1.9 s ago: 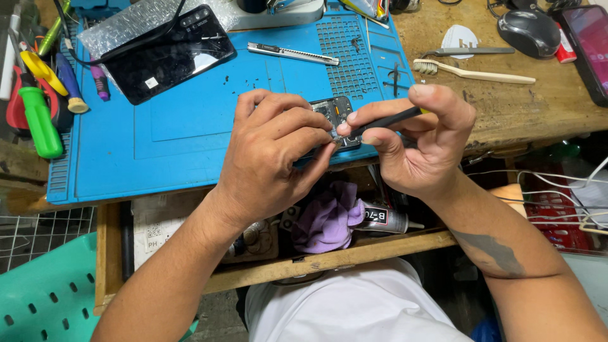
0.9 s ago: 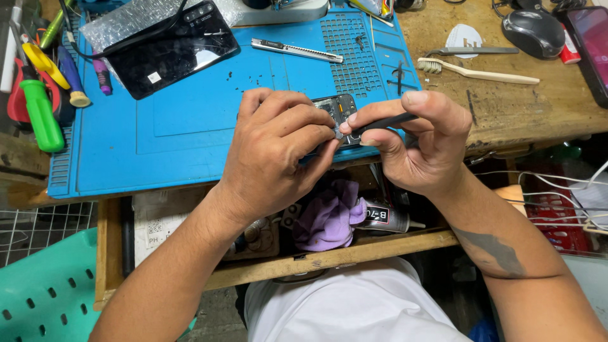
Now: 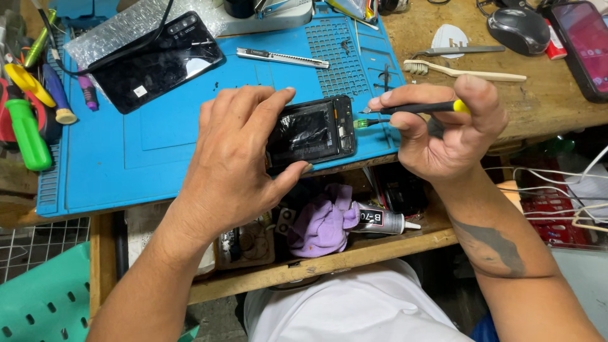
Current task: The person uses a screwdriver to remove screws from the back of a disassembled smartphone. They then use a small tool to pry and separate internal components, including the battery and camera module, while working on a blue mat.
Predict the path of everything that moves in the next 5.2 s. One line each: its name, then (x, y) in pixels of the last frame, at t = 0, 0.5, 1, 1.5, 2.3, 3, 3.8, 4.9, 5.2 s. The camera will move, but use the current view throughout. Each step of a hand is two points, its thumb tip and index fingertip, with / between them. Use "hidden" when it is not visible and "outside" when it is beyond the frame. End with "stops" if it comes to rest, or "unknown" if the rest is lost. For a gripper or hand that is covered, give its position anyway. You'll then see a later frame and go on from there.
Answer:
black precision screwdriver with yellow cap: (416, 108) (387, 99) (382, 96) (378, 94) (413, 100) (370, 101) (363, 100) (353, 88) (355, 88)
right hand: (395, 121)/(465, 78) (370, 108)/(410, 61) (365, 106)/(399, 61) (362, 105)/(393, 59) (394, 115)/(456, 64) (358, 110)/(385, 66) (351, 112)/(373, 65) (332, 97)/(343, 64) (327, 107)/(351, 58)

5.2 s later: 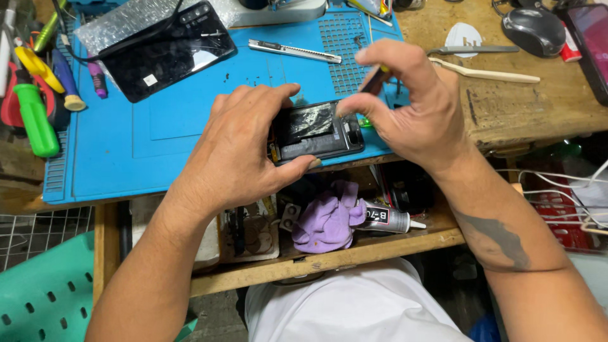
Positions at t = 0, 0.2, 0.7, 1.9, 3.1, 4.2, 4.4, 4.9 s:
black precision screwdriver with yellow cap: (369, 84) (366, 85) (380, 82) (401, 88) (388, 84) (452, 84) (444, 86) (393, 66)
opened smartphone with exposed battery: (305, 132) (305, 133) (304, 132) (329, 139) (314, 134) (314, 136) (310, 136) (298, 139)
left hand: (309, 165)/(296, 88) (309, 164)/(296, 87) (308, 166)/(295, 90) (343, 134)/(337, 123) (328, 168)/(320, 97) (323, 168)/(325, 83) (324, 169)/(319, 84) (299, 131)/(281, 70)
right hand: (340, 102)/(365, 53) (343, 96)/(363, 55) (354, 97)/(394, 43) (375, 102)/(431, 48) (362, 101)/(394, 50) (428, 97)/(498, 53) (419, 98)/(482, 57) (376, 78)/(414, 32)

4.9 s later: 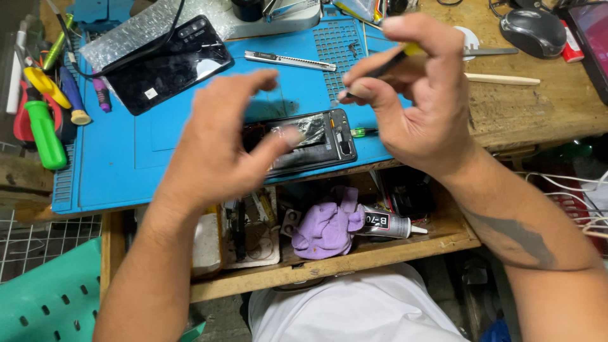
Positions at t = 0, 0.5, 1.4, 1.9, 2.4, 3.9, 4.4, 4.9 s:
black precision screwdriver with yellow cap: (379, 71) (297, 42) (304, 50) (304, 56) (299, 62) (271, 48) (273, 49) (272, 57)
left hand: (290, 136)/(271, 78) (217, 99)/(225, 84) (243, 107)/(248, 95) (255, 112)/(253, 98) (269, 121)/(261, 116) (230, 107)/(238, 94) (251, 106)/(239, 89) (251, 104)/(245, 103)
right hand: (363, 84)/(397, 38) (287, 53)/(287, 7) (295, 63)/(305, 25) (296, 67)/(305, 27) (288, 77)/(304, 28) (265, 56)/(272, 19) (266, 58)/(277, 24) (256, 72)/(266, 28)

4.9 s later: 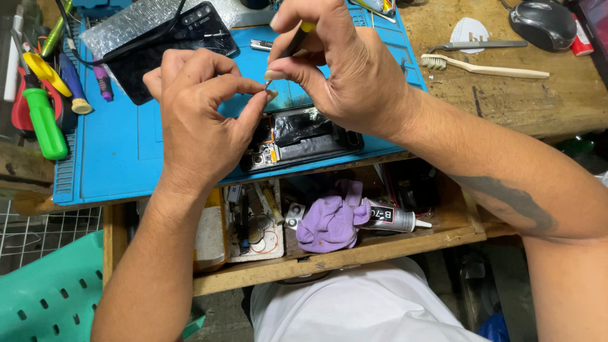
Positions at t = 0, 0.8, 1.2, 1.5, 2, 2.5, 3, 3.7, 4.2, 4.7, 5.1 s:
black precision screwdriver with yellow cap: (290, 49) (386, 80) (384, 84) (384, 84) (385, 84) (385, 84) (377, 76) (374, 75) (377, 76) (372, 81) (380, 78)
left hand: (264, 97)/(258, 97) (303, 171)/(294, 115) stops
right hand: (272, 65)/(286, 19) (375, 87)/(399, 40) (375, 87)/(396, 44) (373, 88)/(396, 45) (374, 88)/(397, 45) (374, 89)/(395, 47) (357, 88)/(379, 40) (350, 90)/(369, 42) (356, 79)/(371, 38) (349, 105)/(364, 48) (364, 77)/(376, 35)

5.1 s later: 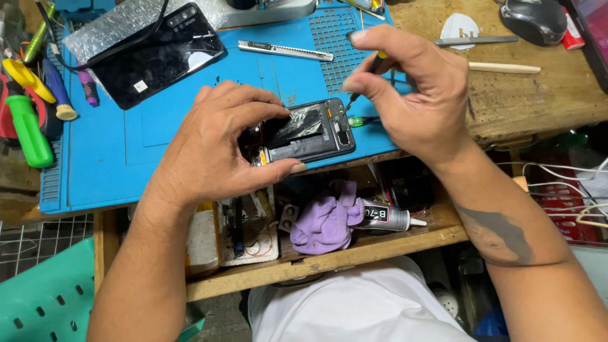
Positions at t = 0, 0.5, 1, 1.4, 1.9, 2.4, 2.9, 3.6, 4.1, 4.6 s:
black precision screwdriver with yellow cap: (366, 78) (372, 76) (391, 63) (452, 35) (293, 40) (278, 40) (272, 42) (296, 48) (330, 74) (333, 79)
opened smartphone with exposed battery: (296, 134) (326, 128) (290, 139) stops
left hand: (293, 170)/(282, 117) (342, 124)/(335, 112) (350, 114)/(342, 107) (330, 87)/(312, 76) (222, 98)/(218, 94) (218, 98)/(222, 92) (216, 99)/(221, 90) (253, 114)/(240, 99) (282, 121)/(271, 118) (284, 124)/(274, 124)
right hand: (350, 78)/(360, 35) (358, 82)/(368, 31) (383, 68)/(415, 11) (447, 33)/outside (290, 33)/(293, 22) (274, 34)/(284, 16) (264, 37)/(272, 20) (299, 48)/(310, 16) (334, 72)/(363, 44) (333, 80)/(362, 52)

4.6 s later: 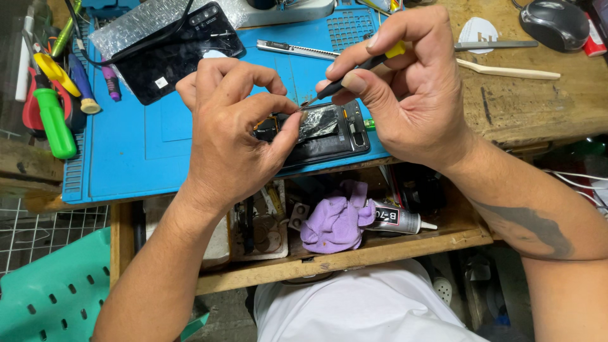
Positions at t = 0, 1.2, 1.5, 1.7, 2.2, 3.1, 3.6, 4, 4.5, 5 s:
black precision screwdriver with yellow cap: (352, 76) (392, 86) (390, 87) (389, 87) (390, 87) (378, 79) (375, 74) (382, 78) (384, 77) (445, 108)
left hand: (300, 121)/(290, 121) (316, 170)/(305, 122) (314, 170)/(304, 123) (314, 170)/(304, 123) (313, 170)/(303, 124) (315, 164)/(303, 123) (315, 164)/(303, 123) (315, 165)/(302, 123) (312, 163)/(299, 112) (310, 171)/(300, 89)
right hand: (352, 77)/(383, 50) (387, 87)/(403, 42) (382, 88)/(397, 44) (379, 86)/(398, 43) (380, 90)/(397, 46) (375, 85)/(377, 50) (364, 87)/(376, 48) (359, 86)/(379, 46) (366, 81)/(380, 46) (430, 119)/(487, 73)

